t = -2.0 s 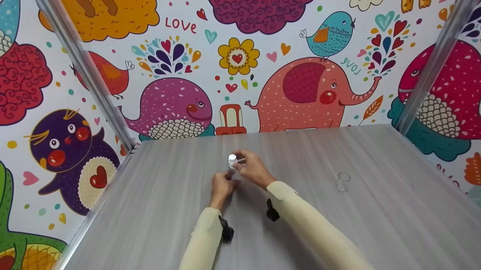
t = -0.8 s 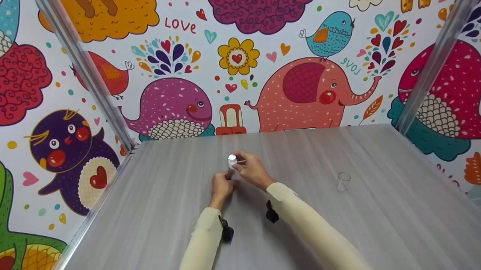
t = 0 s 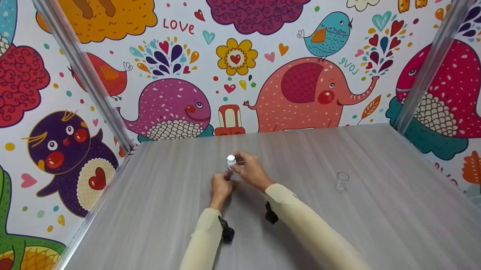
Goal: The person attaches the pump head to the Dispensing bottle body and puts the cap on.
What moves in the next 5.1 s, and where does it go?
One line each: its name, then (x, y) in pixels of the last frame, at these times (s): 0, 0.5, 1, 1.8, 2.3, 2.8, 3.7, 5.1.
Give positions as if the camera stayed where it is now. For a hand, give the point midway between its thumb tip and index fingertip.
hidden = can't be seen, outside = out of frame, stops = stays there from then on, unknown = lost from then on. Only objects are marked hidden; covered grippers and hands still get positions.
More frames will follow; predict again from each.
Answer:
right hand: (230, 166) (230, 166) (234, 165) (259, 159) (272, 161) (287, 164) (314, 169) (339, 179)

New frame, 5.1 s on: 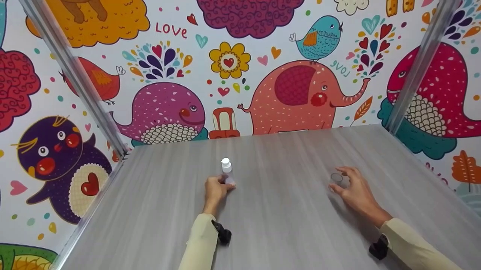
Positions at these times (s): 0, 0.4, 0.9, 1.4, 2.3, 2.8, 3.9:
clear plastic cap: (336, 181) (336, 181) (335, 180) (335, 180) (334, 178) (334, 174) (326, 169)

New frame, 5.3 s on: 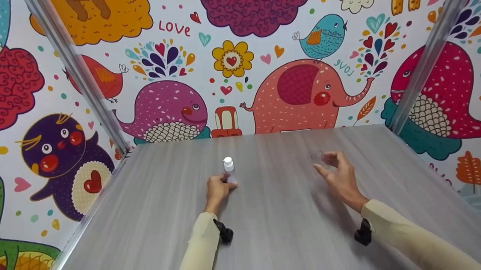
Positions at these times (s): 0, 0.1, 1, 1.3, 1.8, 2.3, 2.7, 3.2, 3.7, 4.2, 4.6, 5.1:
clear plastic cap: (319, 158) (317, 158) (299, 161) (295, 161) (286, 162) (280, 161) (270, 161) (262, 159) (253, 155) (242, 153) (236, 152) (231, 153)
right hand: (319, 165) (318, 165) (300, 167) (296, 167) (285, 168) (277, 166) (270, 164) (261, 163) (252, 157) (243, 156) (235, 154) (231, 155)

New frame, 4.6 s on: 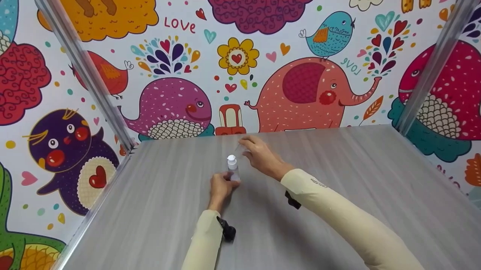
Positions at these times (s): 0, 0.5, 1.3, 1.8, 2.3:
clear plastic cap: (240, 150) (235, 151) (232, 156) (232, 160) (232, 162)
right hand: (239, 152) (234, 153) (227, 159) (227, 162) (228, 164)

